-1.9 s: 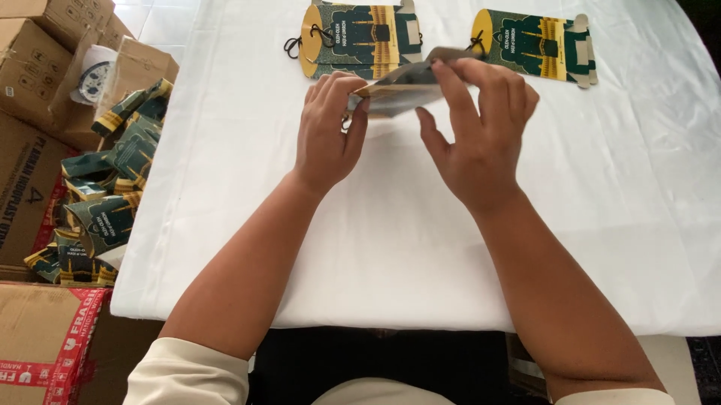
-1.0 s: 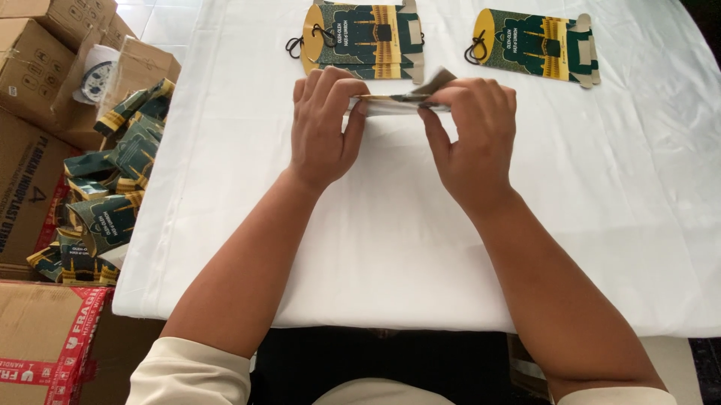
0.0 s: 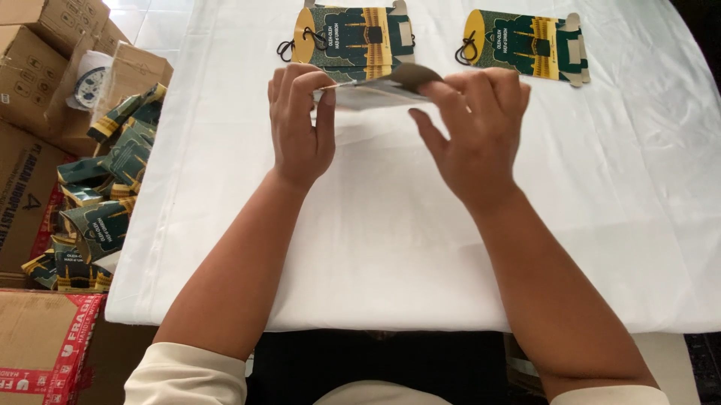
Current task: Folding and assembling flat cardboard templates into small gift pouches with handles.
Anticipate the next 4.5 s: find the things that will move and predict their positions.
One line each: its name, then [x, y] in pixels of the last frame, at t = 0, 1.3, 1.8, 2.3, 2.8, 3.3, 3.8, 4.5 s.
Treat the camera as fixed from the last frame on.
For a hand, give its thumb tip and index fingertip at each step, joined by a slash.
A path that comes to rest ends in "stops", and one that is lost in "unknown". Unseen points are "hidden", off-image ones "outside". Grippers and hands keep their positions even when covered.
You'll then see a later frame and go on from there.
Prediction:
green and gold cardboard gift pouch with cord handle: [379, 92] [405, 104] [413, 101] [409, 87] [386, 120] [385, 125] [376, 118] [389, 116]
left hand: [325, 88]/[332, 91] [427, 133]/[361, 64] [390, 105]/[355, 51] [422, 150]/[358, 60] [382, 129]/[372, 80] [340, 109]/[347, 103] [323, 88]/[336, 76] [380, 143]/[383, 103]
right hand: [407, 100]/[428, 91] [408, 114]/[419, 113] [423, 117]/[427, 99] [440, 93]/[459, 53] [410, 123]/[395, 99] [423, 110]/[415, 104] [419, 112]/[405, 100] [416, 138]/[425, 91]

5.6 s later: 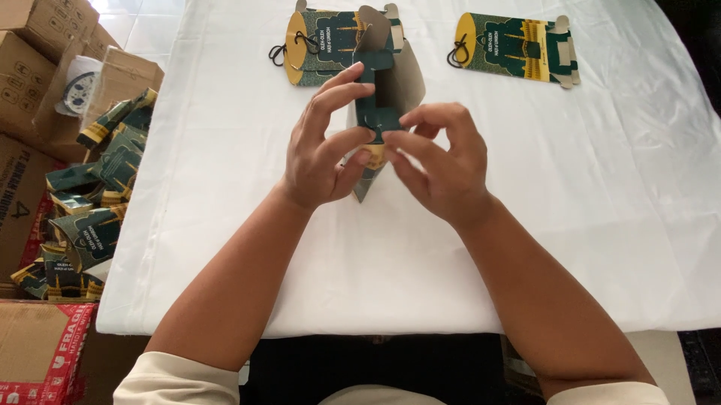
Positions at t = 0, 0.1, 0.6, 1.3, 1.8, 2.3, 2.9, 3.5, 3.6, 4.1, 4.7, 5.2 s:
green and gold cardboard gift pouch with cord handle: [382, 118] [384, 118] [381, 111] [385, 111] [384, 110] [386, 100] [398, 115] [398, 122] [399, 122] [396, 119] [384, 118] [387, 120]
left hand: [362, 150]/[369, 136] [370, 161]/[382, 129] [365, 123]/[342, 74] [384, 155]/[397, 125] [389, 159]/[386, 137] [352, 125]/[340, 109] [373, 127]/[344, 133] [386, 149]/[352, 136] [384, 151]/[351, 137] [384, 141]/[350, 130] [385, 135]/[388, 110] [397, 135]/[400, 114]
right hand: [389, 142]/[389, 135] [373, 179]/[398, 133] [428, 99]/[422, 87] [392, 147]/[398, 123] [388, 147]/[389, 134] [456, 98]/[445, 91] [390, 124]/[396, 120] [400, 128]/[402, 136] [396, 135]/[403, 139] [397, 130]/[387, 95] [402, 130]/[393, 106] [408, 120]/[406, 120]

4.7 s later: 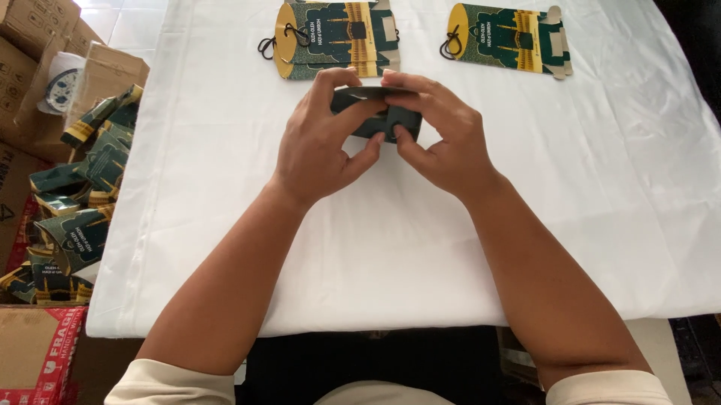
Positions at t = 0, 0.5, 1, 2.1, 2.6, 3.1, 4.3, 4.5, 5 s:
green and gold cardboard gift pouch with cord handle: [377, 113] [380, 114] [368, 107] [366, 93] [361, 100] [360, 104] [386, 116] stops
left hand: [378, 129]/[381, 104] [391, 129]/[393, 108] [378, 122]/[375, 118] [361, 122]/[357, 85] [368, 111]/[366, 107] [369, 109]/[359, 120] [389, 161]/[378, 116] [386, 159]/[367, 122] [386, 162]/[367, 120]
right hand: [395, 124]/[386, 100] [402, 114]/[400, 114] [378, 139]/[393, 94] [396, 115]/[401, 86] [383, 126]/[386, 102] [383, 126]/[382, 106] [401, 128]/[399, 84] [399, 127]/[399, 89] [403, 112]/[413, 90]

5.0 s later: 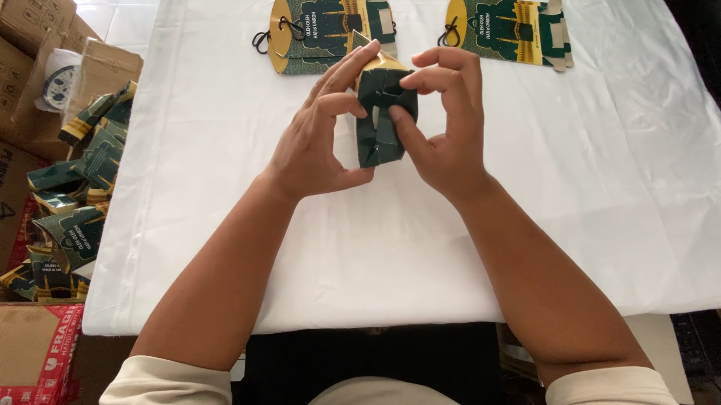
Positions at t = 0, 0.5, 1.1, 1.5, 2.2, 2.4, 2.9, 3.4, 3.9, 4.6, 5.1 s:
green and gold cardboard gift pouch with cord handle: [383, 110] [378, 99] [378, 113] [383, 116] [350, 55] [351, 47] [368, 96] [370, 101] [375, 105] [376, 98] [365, 105]
left hand: [381, 158]/[360, 114] [386, 135]/[361, 101] [366, 147]/[348, 93] [370, 148]/[356, 99] [318, 78]/[285, 51] [316, 80]/[293, 68] [374, 130]/[334, 72] [379, 133]/[334, 58] [387, 137]/[345, 65] [391, 144]/[339, 55] [360, 122]/[350, 87]
right hand: [398, 106]/[407, 83] [381, 131]/[418, 58] [376, 147]/[416, 60] [388, 137]/[403, 91] [378, 133]/[369, 141] [370, 117]/[358, 121] [402, 92]/[409, 72] [411, 140]/[397, 82] [443, 116]/[441, 111] [413, 109]/[407, 46] [389, 114]/[388, 72]

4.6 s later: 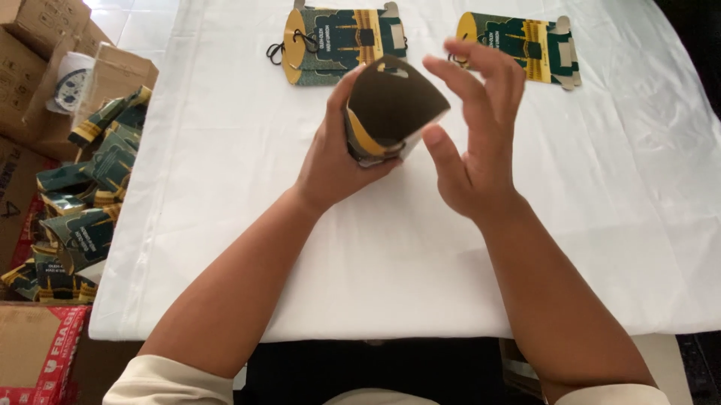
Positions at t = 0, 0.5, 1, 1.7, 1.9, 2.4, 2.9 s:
green and gold cardboard gift pouch with cord handle: [391, 113] [381, 120] [380, 121] [383, 123] stops
left hand: [403, 157]/[357, 71] [375, 136]/[367, 102] [363, 124]/[348, 109] [362, 119]/[353, 76] [353, 114]/[340, 105] [368, 106]/[375, 82] [382, 119]/[384, 99]
right hand: [432, 127]/[426, 66] [404, 129]/[404, 88] [410, 118]/[414, 94] [412, 126]/[417, 78] [413, 120]/[420, 105] [410, 115]/[400, 77] [402, 120]/[418, 98]

